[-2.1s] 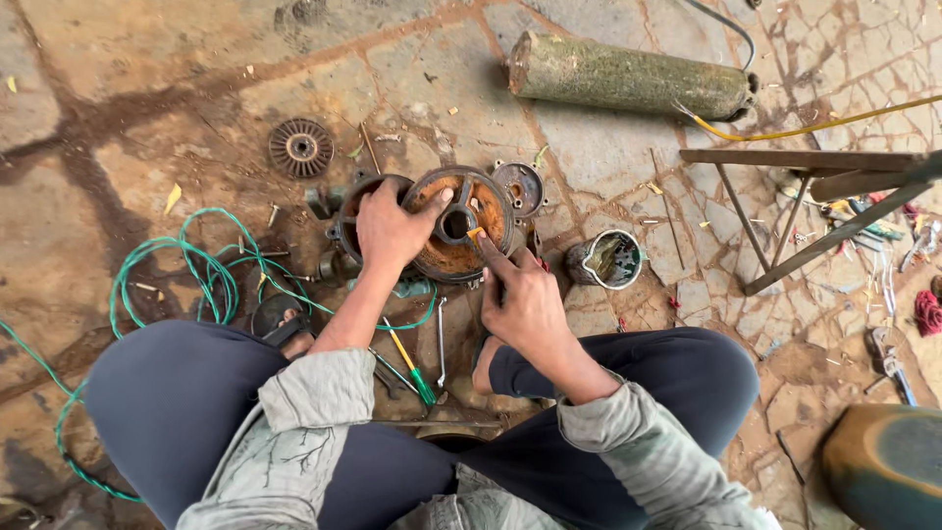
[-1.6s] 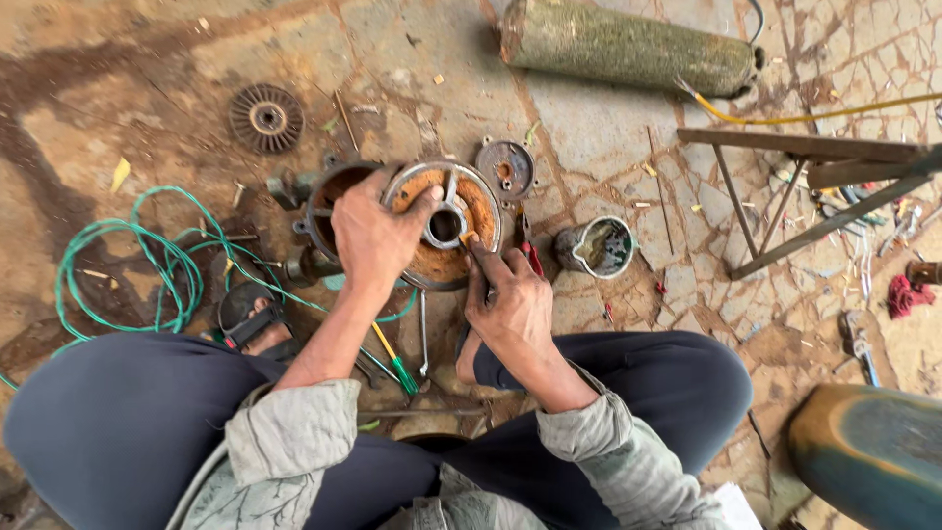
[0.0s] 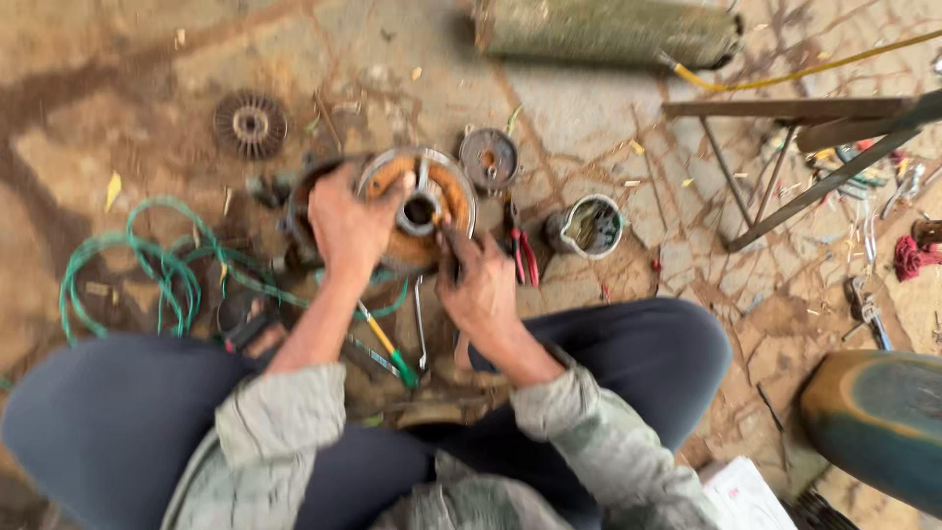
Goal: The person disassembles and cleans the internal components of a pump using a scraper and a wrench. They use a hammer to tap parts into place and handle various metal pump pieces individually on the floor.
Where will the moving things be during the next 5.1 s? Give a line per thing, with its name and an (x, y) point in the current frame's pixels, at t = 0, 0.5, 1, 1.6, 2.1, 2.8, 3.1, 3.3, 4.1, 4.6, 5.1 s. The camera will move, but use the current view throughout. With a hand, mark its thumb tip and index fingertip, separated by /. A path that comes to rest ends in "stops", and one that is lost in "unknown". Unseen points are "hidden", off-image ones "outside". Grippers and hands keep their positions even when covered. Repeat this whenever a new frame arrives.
small orange scraper: (445, 228) (459, 234) (464, 220) (461, 217) (462, 224) (461, 204) (466, 210) (459, 191) (485, 219) (468, 207) (464, 196)
left hand: (406, 181)/(376, 164) (406, 176)/(364, 159) (416, 184)/(373, 164) (409, 185)/(368, 169) (410, 186)/(368, 166) (404, 192)/(375, 172) (411, 199)/(372, 172) (413, 197)/(376, 168) (414, 188)/(371, 164) stops
right hand: (445, 245)/(445, 224) (462, 250)/(466, 233) (462, 236)/(468, 217) (461, 232)/(466, 217) (465, 238)/(468, 221) (464, 218)/(465, 199) (472, 224)/(471, 215) (464, 205)/(467, 189) (478, 219)/(491, 193) (463, 225)/(474, 202) (469, 203)/(475, 193)

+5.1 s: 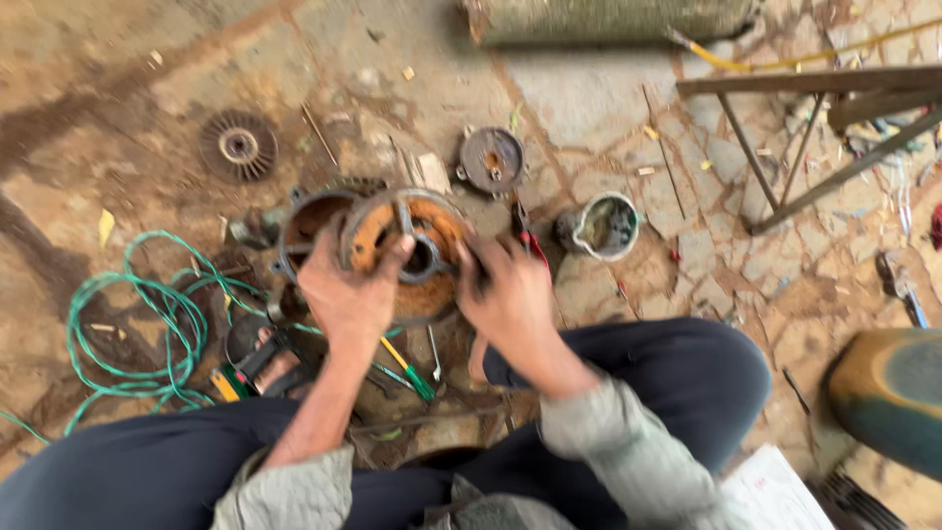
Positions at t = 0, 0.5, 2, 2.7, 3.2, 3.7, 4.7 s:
rusty round pump cover with three spokes: (411, 255) (406, 276) (433, 290) (414, 300) (375, 259) (362, 252) (336, 270)
small orange scraper: (461, 247) (466, 244) (651, 176) (601, 221) (454, 315) (387, 359) (380, 350)
thin teal metal chisel: (391, 374) (391, 374) (391, 374) (391, 374) (391, 374) (369, 367) (301, 346)
left hand: (404, 241)/(352, 213) (404, 246)/(358, 216) (429, 226)/(394, 221) (359, 207)/(351, 202) (338, 219)/(321, 207) (361, 236)/(334, 214) (268, 418)/(269, 400)
right hand: (467, 255)/(472, 244) (468, 255)/(466, 236) (634, 180)/(653, 142) (601, 228)/(607, 204) (412, 370)/(422, 354) (396, 365)/(398, 360) (386, 376)/(382, 360)

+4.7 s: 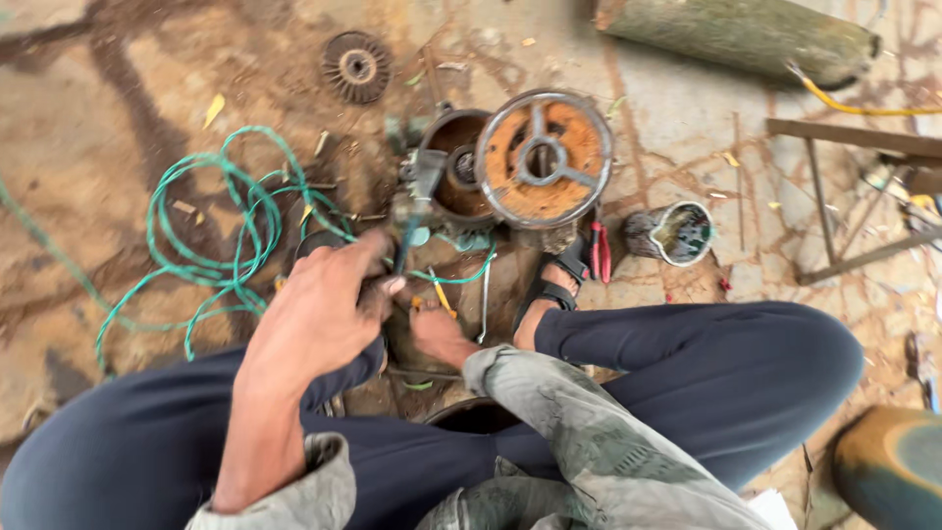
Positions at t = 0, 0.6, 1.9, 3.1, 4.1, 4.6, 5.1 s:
large open-ended wrench: hidden hidden (558, 278) (553, 370) (567, 386) (553, 295) (548, 242)
thin teal metal chisel: (402, 250) (485, 226) (560, 226) (531, 219) (521, 195) (518, 181) (499, 167)
left hand: (387, 295)/(388, 280) (518, 198)/(528, 175) (548, 206)/(579, 170) (537, 212)/(565, 172) (530, 192)/(568, 154) (524, 193)/(561, 145) (518, 186)/(501, 191)
right hand: (420, 328)/(418, 313) (418, 321)/(427, 311) (568, 321)/(582, 329) (580, 371)/(593, 368) (573, 363)/(597, 348) (586, 342)/(609, 350) (569, 299)/(596, 294)

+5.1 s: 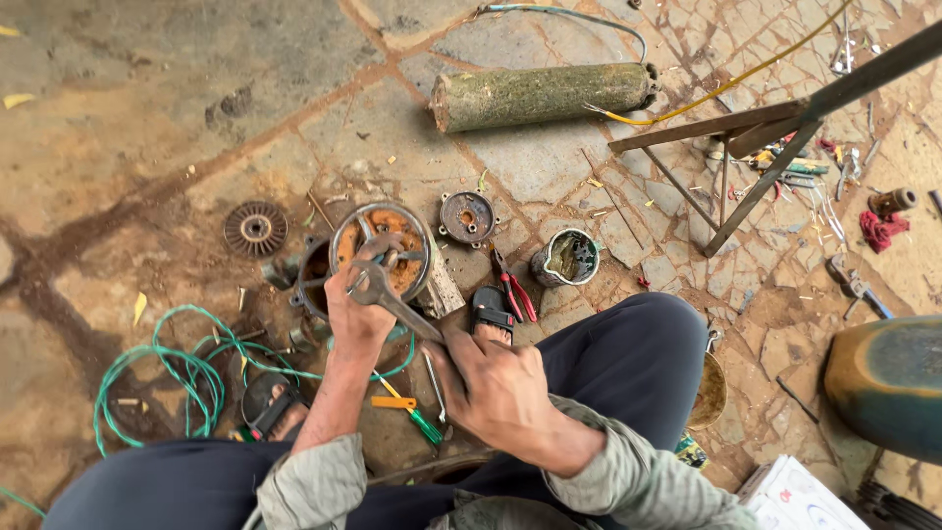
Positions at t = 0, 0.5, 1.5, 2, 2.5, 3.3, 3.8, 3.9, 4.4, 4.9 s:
large open-ended wrench: (409, 315) (391, 349) (431, 385) (390, 360) (340, 351) (321, 348) (344, 355) (352, 362) (342, 392) (353, 459)
thin teal metal chisel: (372, 269) (370, 271) (371, 277) (297, 254) (322, 264) (322, 268) (281, 272) (275, 275) (304, 322) (327, 334)
left hand: (393, 278)/(376, 288) (371, 266)/(386, 234) (378, 270)/(387, 240) (317, 244)/(317, 231) (335, 250)/(341, 230) (332, 258)/(342, 233) (311, 260)/(311, 249) (307, 261)/(305, 255) (325, 299)/(328, 284) (333, 310)/(338, 292)
right hand: (434, 354)/(450, 342) (426, 385)/(435, 353) (422, 390)/(427, 352) (416, 394)/(425, 368) (368, 388)/(376, 353) (355, 373)/(358, 335) (376, 387)/(382, 359) (377, 393)/(384, 371) (376, 420)/(377, 385) (391, 464)/(381, 428)

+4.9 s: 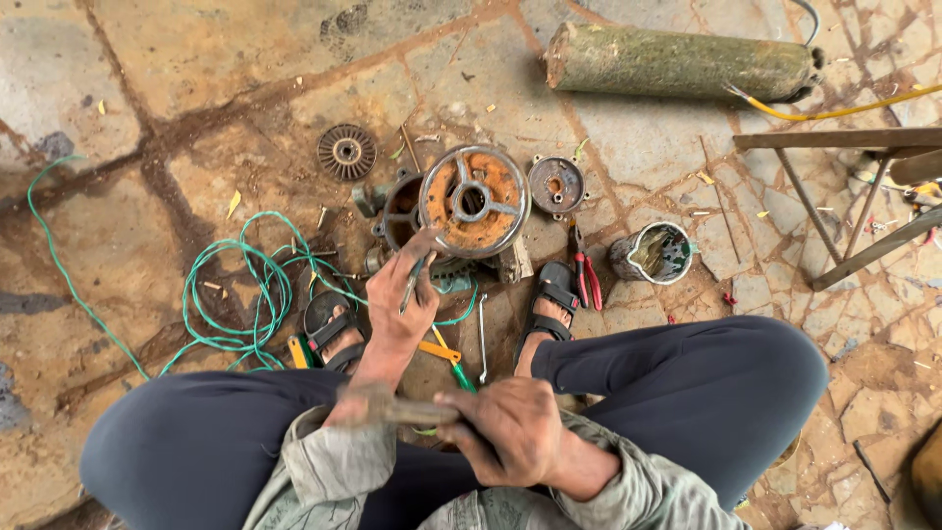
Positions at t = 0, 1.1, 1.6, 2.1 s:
large open-ended wrench: (415, 412) (421, 369) (463, 382) (431, 419)
right hand: (449, 427)/(447, 392) (445, 398)/(458, 377) (452, 388)/(454, 351) (456, 413)/(457, 394)

